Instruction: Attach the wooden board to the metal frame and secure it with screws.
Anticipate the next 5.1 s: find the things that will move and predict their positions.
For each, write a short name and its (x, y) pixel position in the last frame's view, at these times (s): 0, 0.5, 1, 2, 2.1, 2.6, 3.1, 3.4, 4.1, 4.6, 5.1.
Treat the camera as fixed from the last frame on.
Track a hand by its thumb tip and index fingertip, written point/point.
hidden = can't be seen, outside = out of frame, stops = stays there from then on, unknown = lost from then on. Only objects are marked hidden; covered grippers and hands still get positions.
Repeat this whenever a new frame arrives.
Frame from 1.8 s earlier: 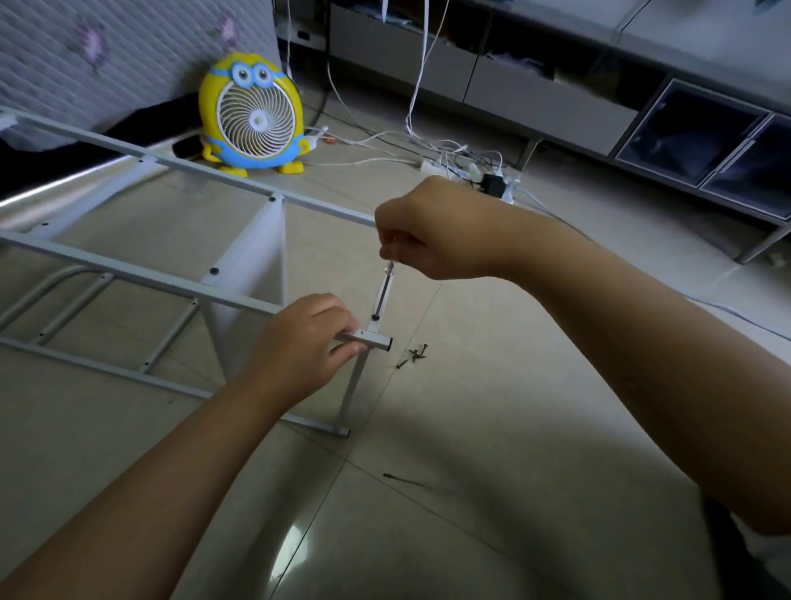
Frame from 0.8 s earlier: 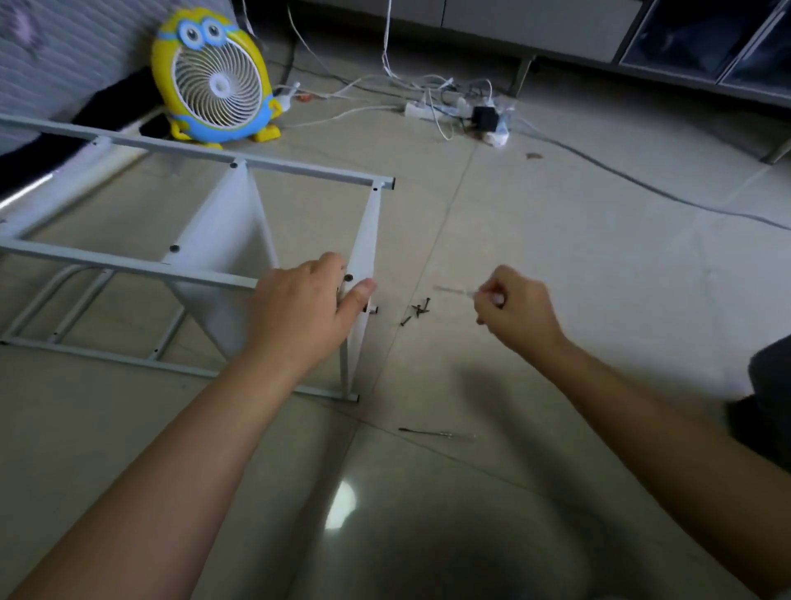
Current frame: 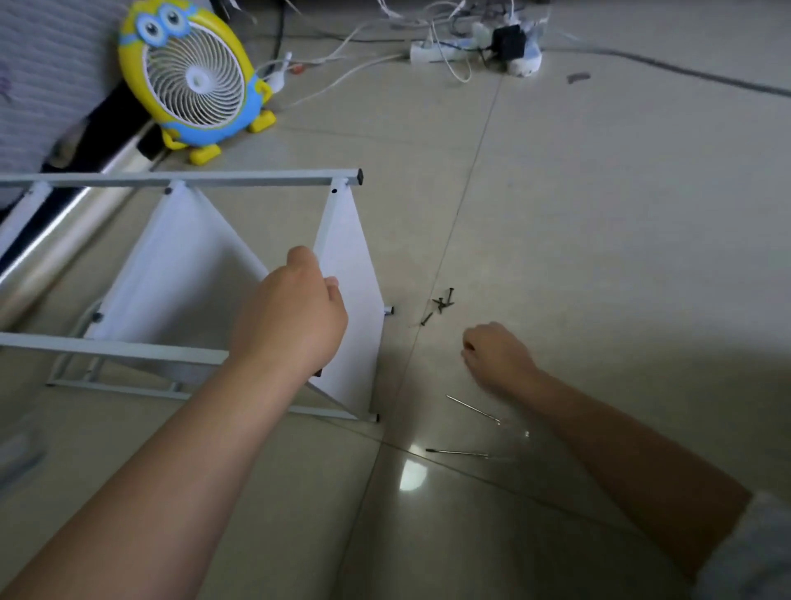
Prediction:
white metal rack with shelf boards: (198, 291) (188, 290) (190, 312) (154, 326) (159, 327) (158, 328) (160, 332) (157, 330) (157, 334) (161, 328) (165, 323)
black screw: (426, 319) (426, 296) (425, 256) (307, 318) (307, 330) (299, 340) (314, 332) (311, 332) hidden hidden (296, 327)
left hand: (324, 264)/(308, 277) (323, 285)/(299, 286) (274, 430)/(248, 384) (304, 352)/(249, 390) (306, 354)/(272, 389) (284, 346)/(286, 338) (283, 357)/(271, 366) (279, 349)/(272, 350) (280, 351)/(280, 339) (279, 360)/(262, 366) (280, 356)/(261, 360)
right hand: (464, 340)/(467, 338) (432, 322)/(425, 318) (436, 236)/(414, 236) (298, 294)/(299, 299) (294, 303)/(299, 305) (289, 322)/(305, 324) (304, 316)/(332, 317) (311, 311)/(330, 319) (296, 329)/(337, 331) (294, 315)/(301, 316) (280, 274)/(328, 313)

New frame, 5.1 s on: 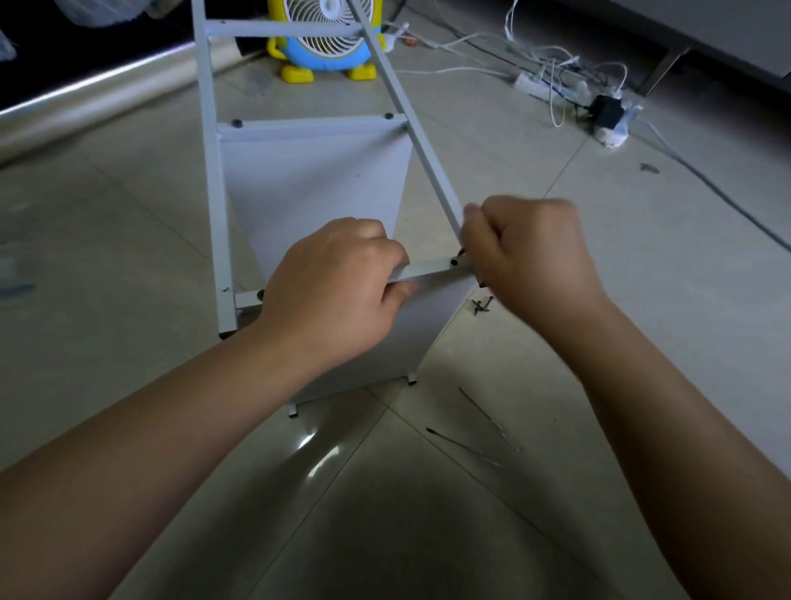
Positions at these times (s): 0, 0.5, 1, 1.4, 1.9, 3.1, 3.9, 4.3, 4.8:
left hand: (409, 277)/(385, 274) (403, 283)/(377, 284) (402, 285)/(380, 289) (404, 287)/(383, 288) (403, 288)/(382, 292) (405, 289)/(378, 294) (404, 290)/(377, 290) (406, 294)/(380, 295) (409, 281)/(385, 282)
right hand: (470, 202)/(490, 255) (471, 242)/(477, 250) (459, 239)/(446, 251) (424, 217)/(481, 257) (436, 192)/(464, 251) (439, 214)/(481, 263) (455, 253)/(448, 255) (463, 239)/(450, 251) (439, 237)/(446, 248)

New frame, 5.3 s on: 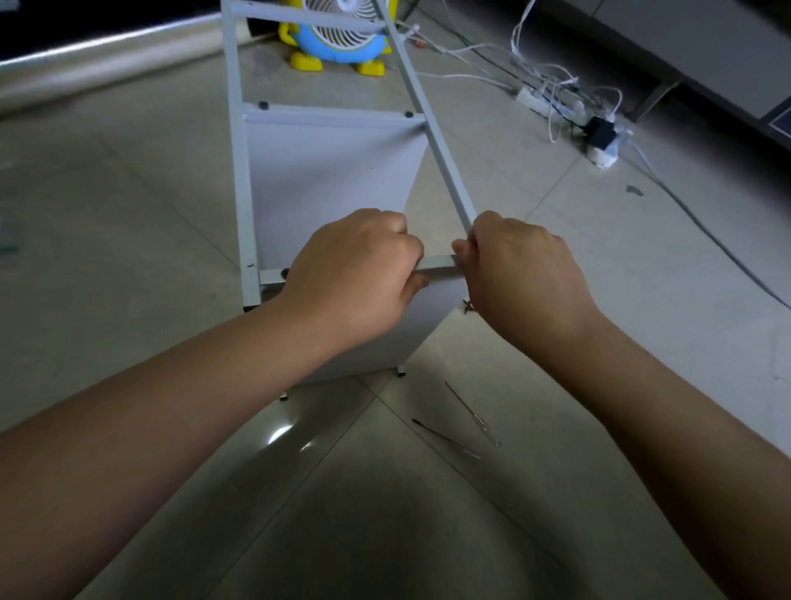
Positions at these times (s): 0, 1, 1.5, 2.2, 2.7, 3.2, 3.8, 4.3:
white metal rack with shelf boards: (336, 189) (356, 192) (352, 184) (352, 182) (352, 183) (349, 183) (345, 187) (344, 191)
clear-handled screwdriver: (475, 414) (492, 384) (655, 157) (706, 157) (626, 160) (604, 136) (618, 115) (615, 137)
left hand: (432, 258)/(412, 248) (431, 267)/(403, 270) (428, 266)/(419, 256) (425, 260)/(416, 257) (434, 259)/(415, 257) (433, 260)/(416, 261) (433, 260)/(429, 251) (439, 267)/(410, 263)
right hand: (446, 233)/(465, 237) (494, 392)/(498, 389) (623, 139)/(612, 164) (630, 102)/(601, 154) (575, 106)/(537, 142) (528, 120)/(526, 118) (535, 112)/(550, 122) (542, 123)/(560, 141)

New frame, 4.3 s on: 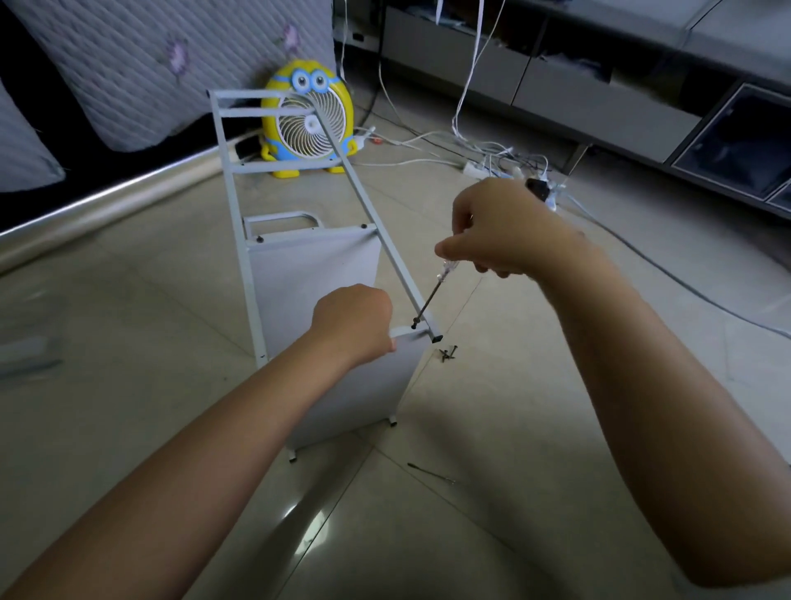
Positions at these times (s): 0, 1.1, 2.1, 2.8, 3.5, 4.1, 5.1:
clear-handled screwdriver: (445, 272) (441, 282) (442, 277) (437, 280) (444, 277) (430, 305) (432, 296)
left hand: (397, 333)/(375, 334) (397, 336)/(368, 345) (399, 337)/(372, 342) (397, 337)/(371, 342) (400, 334)/(371, 352) (404, 324)/(386, 328) (353, 379)/(349, 370)
right hand: (436, 241)/(452, 247) (439, 234)/(430, 257) (439, 241)/(449, 247) (441, 257)/(435, 260) (445, 237)/(452, 245) (447, 273)/(466, 283) (441, 268)/(466, 272)

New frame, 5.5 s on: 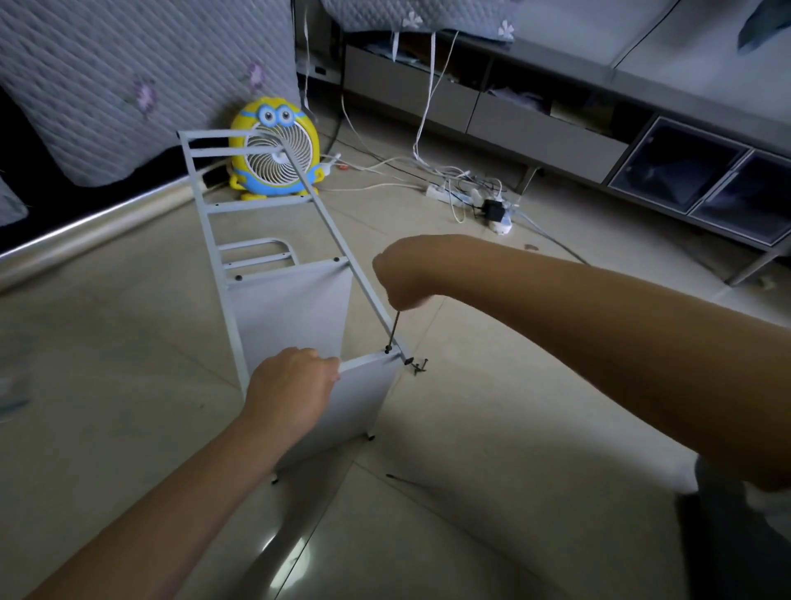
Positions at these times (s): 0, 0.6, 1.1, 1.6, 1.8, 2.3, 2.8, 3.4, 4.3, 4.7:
clear-handled screwdriver: (397, 318) (399, 324) (403, 324) (395, 335) (399, 341) (404, 323) (399, 340) (404, 318) stops
left hand: (343, 363)/(336, 363) (326, 353)/(324, 369) (328, 357)/(325, 375) (323, 359)/(324, 377) (326, 358)/(323, 374) (322, 362)/(318, 376) (331, 363)/(323, 375) (339, 365)/(327, 369) (337, 366)/(323, 373) (337, 358)/(320, 372)
right hand: (393, 288)/(388, 280) (424, 279)/(435, 300) (401, 298)/(398, 287) (403, 286)/(416, 302) (410, 298)/(418, 306) (418, 302)/(410, 307) (409, 293)/(419, 307) (415, 297)/(427, 299) (383, 305)/(401, 313) (411, 291)/(420, 297)

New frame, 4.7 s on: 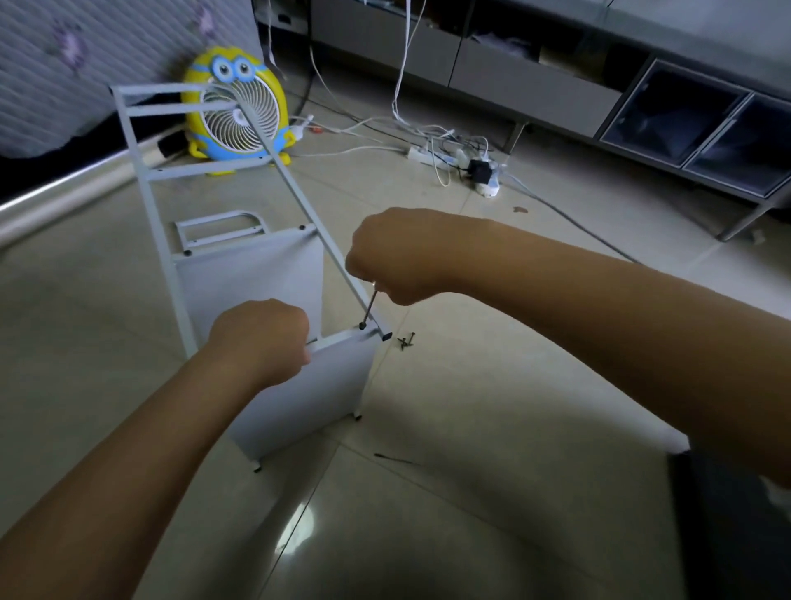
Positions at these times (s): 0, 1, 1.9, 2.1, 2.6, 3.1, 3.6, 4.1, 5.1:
clear-handled screwdriver: (373, 294) (370, 300) (369, 301) (358, 295) (364, 297) (364, 302) (369, 295) (364, 301) (438, 253)
left hand: (306, 340)/(286, 358) (309, 336)/(290, 354) (309, 338)/(280, 352) (307, 331)/(273, 353) (302, 335)/(284, 351) (301, 328)/(277, 351) (304, 335)/(281, 352) (300, 331)/(271, 358) (319, 330)/(289, 350)
right hand: (384, 261)/(392, 267) (375, 266)/(381, 270) (367, 280)/(388, 283) (350, 304)/(365, 296) (389, 251)/(396, 265) (392, 247)/(404, 261) (365, 284)/(383, 277) (382, 261)/(399, 273) (447, 252)/(443, 265)

